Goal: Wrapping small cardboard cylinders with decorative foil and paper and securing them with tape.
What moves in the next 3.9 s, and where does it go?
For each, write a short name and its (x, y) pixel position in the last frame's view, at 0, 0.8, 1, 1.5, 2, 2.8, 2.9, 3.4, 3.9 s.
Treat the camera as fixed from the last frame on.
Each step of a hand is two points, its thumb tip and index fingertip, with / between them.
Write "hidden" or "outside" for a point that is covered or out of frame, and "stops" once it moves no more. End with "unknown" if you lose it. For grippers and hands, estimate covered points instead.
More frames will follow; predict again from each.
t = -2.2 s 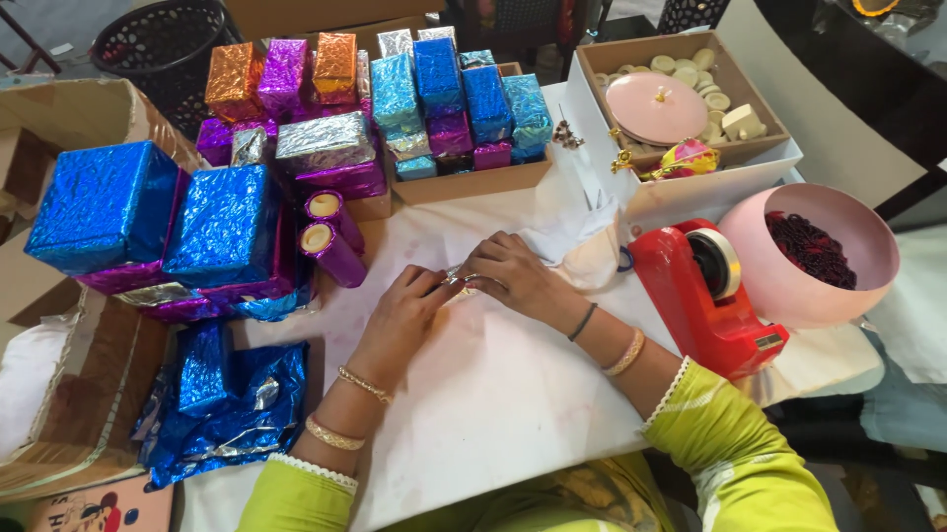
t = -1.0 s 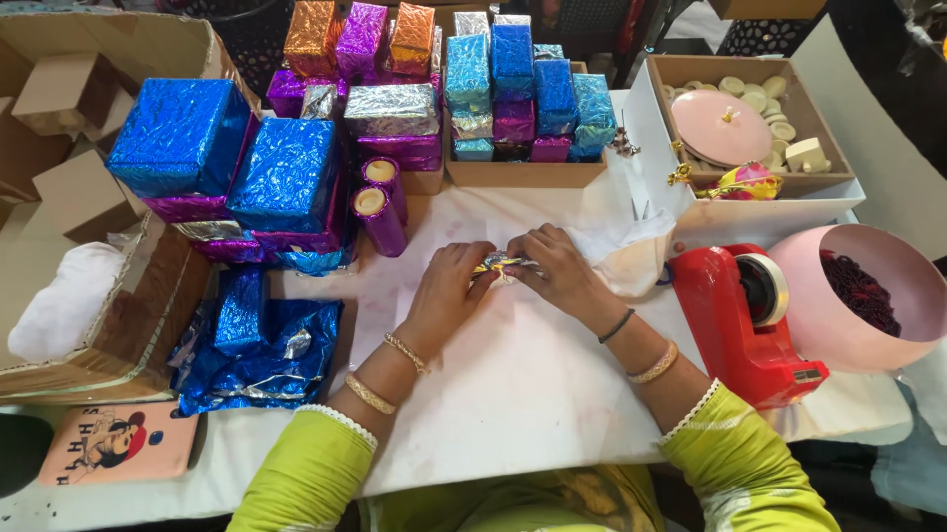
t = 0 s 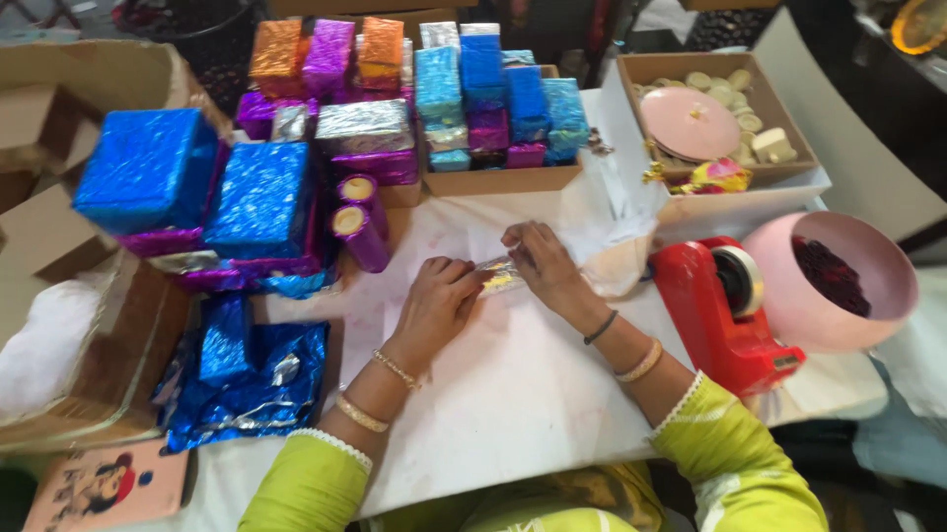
piece of clear tape: hidden hidden hidden (748, 326) (755, 333) (766, 362) (765, 362) (761, 361) (636, 348)
right hand: (512, 256)/(509, 241) (784, 339)/(795, 326) (773, 334)/(762, 333) (757, 332)/(766, 329) (756, 336)/(764, 333) (762, 364)/(779, 359) (761, 365)/(775, 362) (761, 362)/(770, 362) (633, 348)/(647, 342)

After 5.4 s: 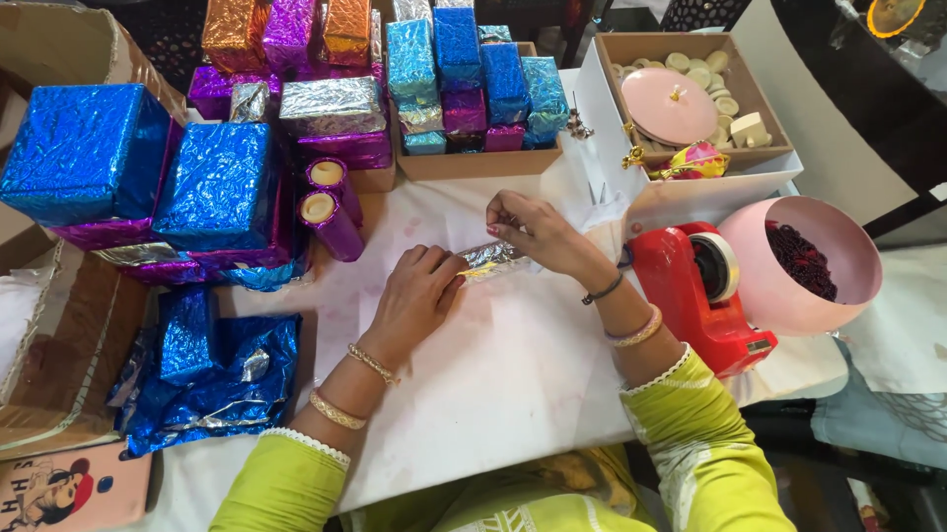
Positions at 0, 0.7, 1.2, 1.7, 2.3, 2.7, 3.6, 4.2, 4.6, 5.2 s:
silver foil-wrapped cylinder: (482, 262) (478, 261) (475, 265) (474, 265) (472, 265) (473, 265) (477, 263) (492, 258) (480, 260) (469, 175)
piece of clear tape: (493, 228) (487, 244) (481, 254) (480, 253) hidden hidden hidden hidden hidden hidden
left hand: (458, 282)/(462, 266) (456, 287)/(475, 267) (456, 287)/(472, 267) (457, 287)/(470, 269) (458, 288)/(474, 268) (458, 286)/(474, 266) (460, 288)/(474, 271) (459, 286)/(468, 256) (471, 291)/(460, 240) (470, 209)/(429, 175)
right hand: (493, 230)/(499, 221) (490, 246)/(494, 237) (486, 265)/(487, 257) (483, 255)/(487, 249) (483, 261)/(484, 253) (482, 261)/(482, 251) (479, 248)/(482, 241) (512, 197)/(508, 200) (504, 204)/(500, 212) (503, 202)/(513, 193)

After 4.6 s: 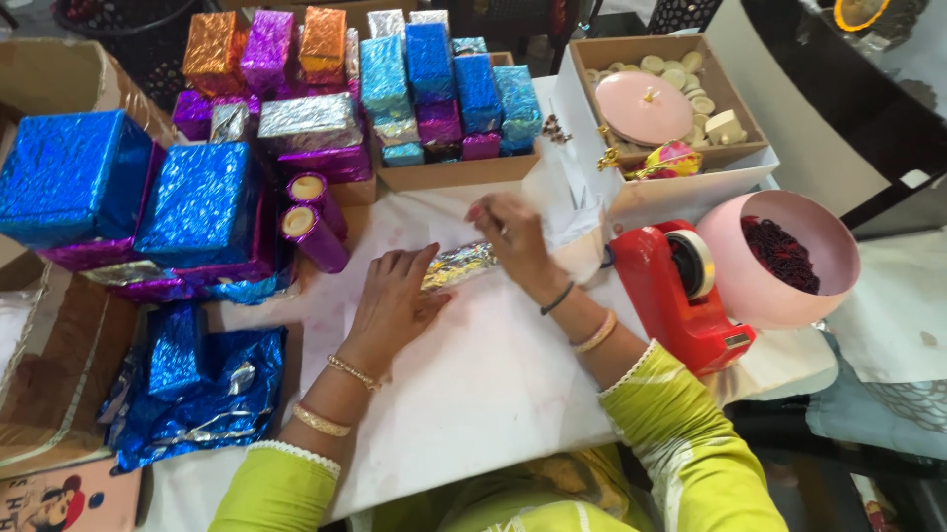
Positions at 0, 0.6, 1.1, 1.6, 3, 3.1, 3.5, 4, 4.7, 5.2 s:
silver foil-wrapped cylinder: (456, 266) (442, 183) (477, 205) (466, 232) (471, 241) (471, 241) (471, 242) (468, 245) (477, 242) (482, 242)
left hand: (449, 296)/(435, 247) (446, 216)/(403, 185) (489, 234)/(448, 192) (463, 214)/(458, 187) (469, 220)/(460, 192) (467, 221)/(460, 191) (466, 221)/(459, 192) (455, 216)/(458, 194) (462, 224)/(460, 214) (470, 229)/(470, 221)
right hand: (477, 210)/(474, 218) (478, 208)/(489, 199) (471, 222)/(495, 173) (467, 251)/(480, 200) (484, 221)/(486, 203) (482, 221)/(485, 202) (481, 222)/(483, 204) (481, 225)/(476, 209) (483, 219)/(490, 182) (484, 220)/(476, 192)

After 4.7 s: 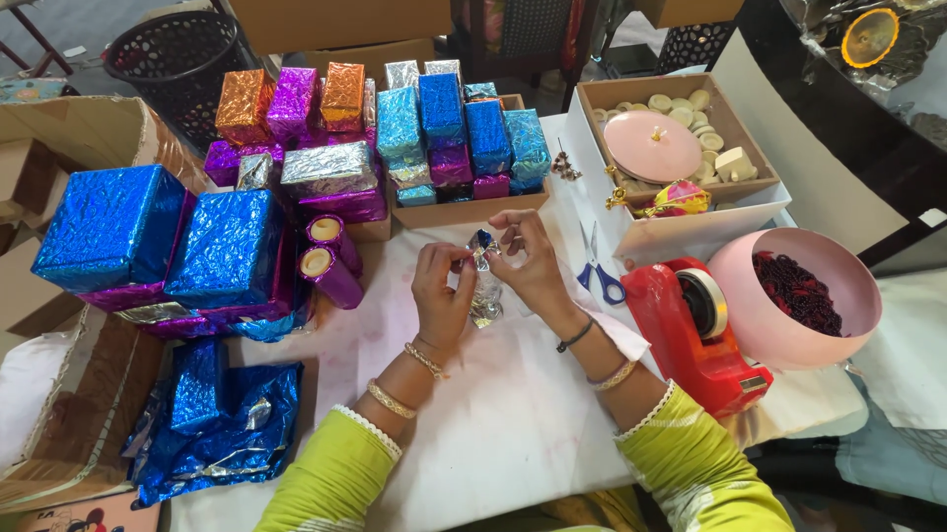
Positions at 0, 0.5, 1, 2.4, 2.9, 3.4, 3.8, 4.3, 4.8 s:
right hand: (490, 256)/(496, 221) (491, 258)/(483, 230) (492, 259)/(489, 249) (492, 258)/(496, 248) (490, 258)/(495, 247) (490, 258)/(492, 241) (491, 261)/(493, 237) stops

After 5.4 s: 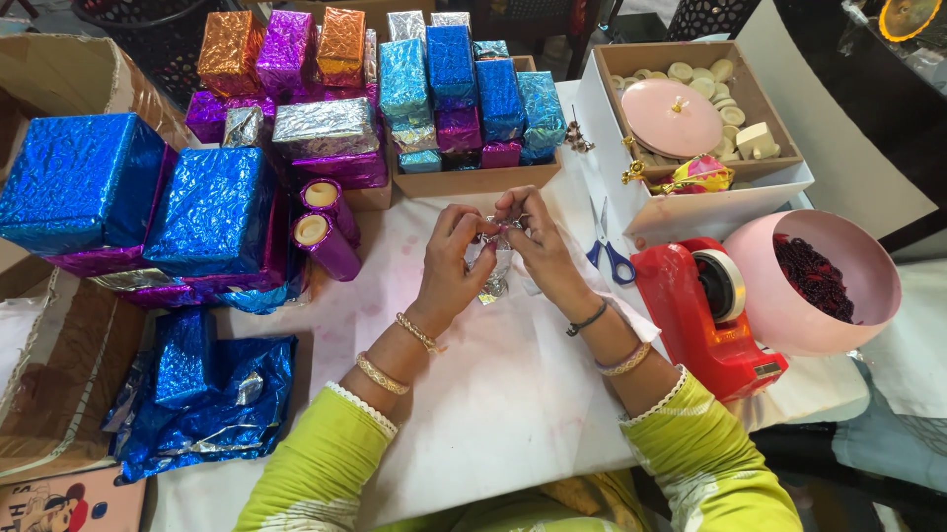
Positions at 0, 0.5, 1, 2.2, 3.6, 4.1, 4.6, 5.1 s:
left hand: (489, 247)/(485, 230) (491, 249)/(498, 222) (491, 249)/(503, 225) (491, 246)/(495, 229) (491, 249)/(487, 239) (493, 253)/(504, 228) (496, 257)/(497, 235) (494, 253)/(491, 229)
right hand: (507, 234)/(503, 202) (511, 228)/(508, 202) (510, 228)/(509, 202) (509, 228)/(507, 206) (515, 231)/(514, 200) (510, 233)/(512, 197) (542, 219)/(552, 190) (764, 335)/(775, 324)

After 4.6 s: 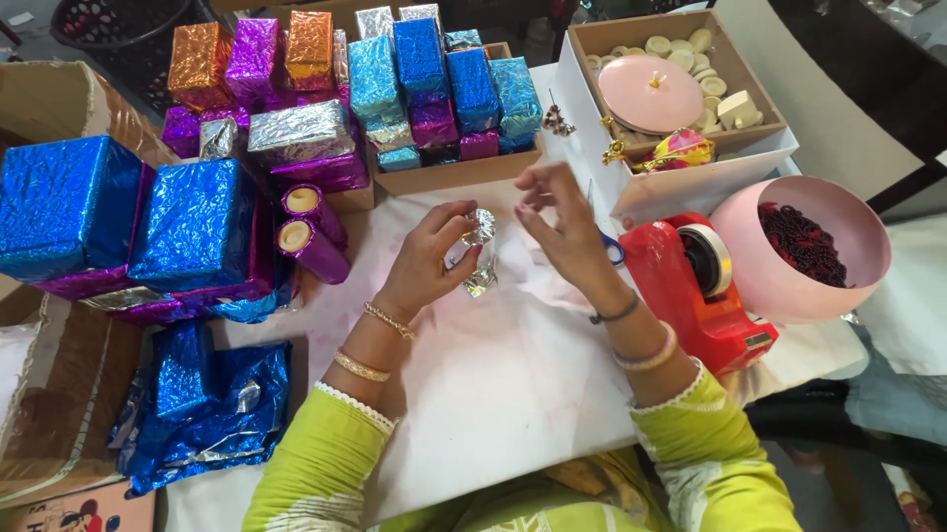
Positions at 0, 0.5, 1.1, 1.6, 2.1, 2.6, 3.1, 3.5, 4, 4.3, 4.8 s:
right hand: (520, 208)/(527, 179) (746, 311)/(756, 299) (741, 331)/(748, 320) (741, 329)/(747, 324) (760, 332)/(762, 329) (719, 311)/(726, 310) (698, 310)/(701, 308) (751, 288)/(745, 285) (705, 298)/(714, 290) (705, 297)/(715, 294) (713, 288)/(714, 290)

